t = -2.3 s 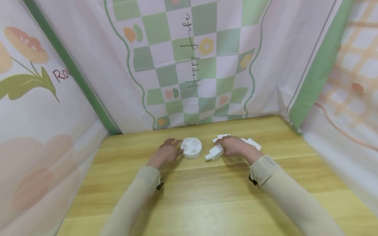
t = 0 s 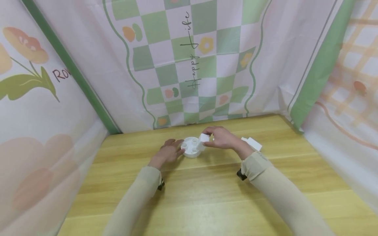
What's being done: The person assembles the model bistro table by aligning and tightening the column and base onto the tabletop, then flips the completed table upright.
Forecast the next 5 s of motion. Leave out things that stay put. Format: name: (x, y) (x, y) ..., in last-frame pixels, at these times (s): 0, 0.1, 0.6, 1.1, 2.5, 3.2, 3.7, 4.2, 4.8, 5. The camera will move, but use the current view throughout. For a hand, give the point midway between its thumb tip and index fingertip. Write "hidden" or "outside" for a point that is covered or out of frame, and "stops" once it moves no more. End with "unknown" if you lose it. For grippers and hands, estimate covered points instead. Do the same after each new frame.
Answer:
white square table leg: (203, 141) (201, 141) (197, 142) (194, 143) (192, 144) (192, 144) (194, 143) stops
right hand: (210, 140) (209, 140) (204, 142) (201, 140) (198, 144) (197, 140) (202, 141) (205, 144) (202, 146) (202, 145)

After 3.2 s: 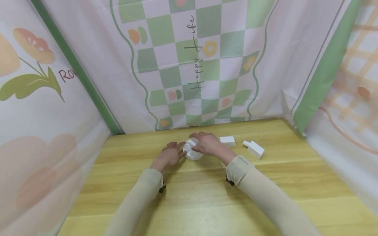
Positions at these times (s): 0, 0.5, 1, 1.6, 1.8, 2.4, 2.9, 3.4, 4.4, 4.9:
right hand: (199, 142) (204, 143) (207, 146) (204, 148) (204, 147) (204, 148) (205, 148) (215, 145) (218, 144) (219, 144)

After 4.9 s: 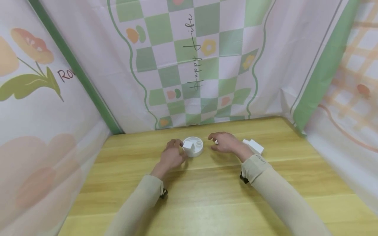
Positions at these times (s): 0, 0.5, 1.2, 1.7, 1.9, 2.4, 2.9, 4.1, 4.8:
white square table leg: (217, 142) (217, 142) (217, 142) (220, 138) (221, 138) (223, 138) (223, 139) (219, 133) (215, 133)
left hand: (192, 150) (194, 146) (192, 142) (190, 140) stops
right hand: (218, 143) (219, 143) (223, 141) (227, 139) (231, 138) (239, 138) (239, 140) (230, 132) (224, 132)

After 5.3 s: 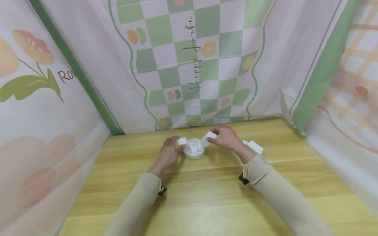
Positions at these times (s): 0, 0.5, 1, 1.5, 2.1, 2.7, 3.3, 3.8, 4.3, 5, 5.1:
white square table leg: (209, 138) (205, 141) (203, 142) (200, 144) (199, 146) (196, 144) (196, 144) (199, 144) stops
right hand: (217, 136) (213, 138) (210, 140) (206, 143) (206, 144) (204, 142) (205, 140) (205, 141) (205, 143) (207, 147) (206, 147)

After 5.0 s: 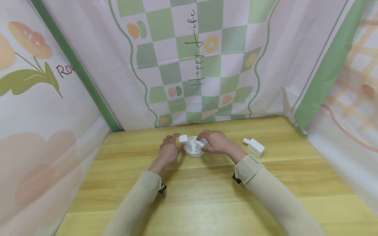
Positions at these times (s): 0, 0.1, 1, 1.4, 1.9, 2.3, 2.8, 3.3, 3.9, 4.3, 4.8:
white square table leg: (185, 141) (185, 141) (185, 141) (185, 140) (182, 137) (182, 136) (182, 135) (183, 135) (186, 132) (186, 132) (189, 132)
white square table leg: (201, 144) (201, 144) (201, 144) (201, 144) (194, 147) (191, 147) (189, 147) (190, 148) (187, 145) stops
right hand: (208, 145) (207, 145) (210, 142) (213, 141) (219, 141) (219, 141) (221, 142) (224, 141) (228, 140) (234, 139) (242, 138)

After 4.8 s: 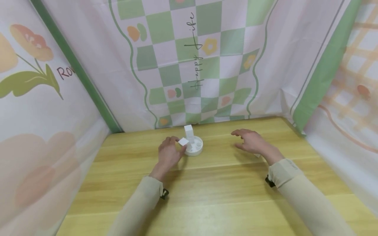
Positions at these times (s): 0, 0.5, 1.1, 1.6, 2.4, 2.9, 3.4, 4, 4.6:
white square table leg: (256, 153) (256, 153) (253, 146) (253, 146) (251, 143) (249, 139) (244, 138) (235, 137) (224, 138)
right hand: (241, 139) (249, 139) (259, 144) (263, 149) (265, 146) (262, 140) (256, 137) (246, 136) (235, 136)

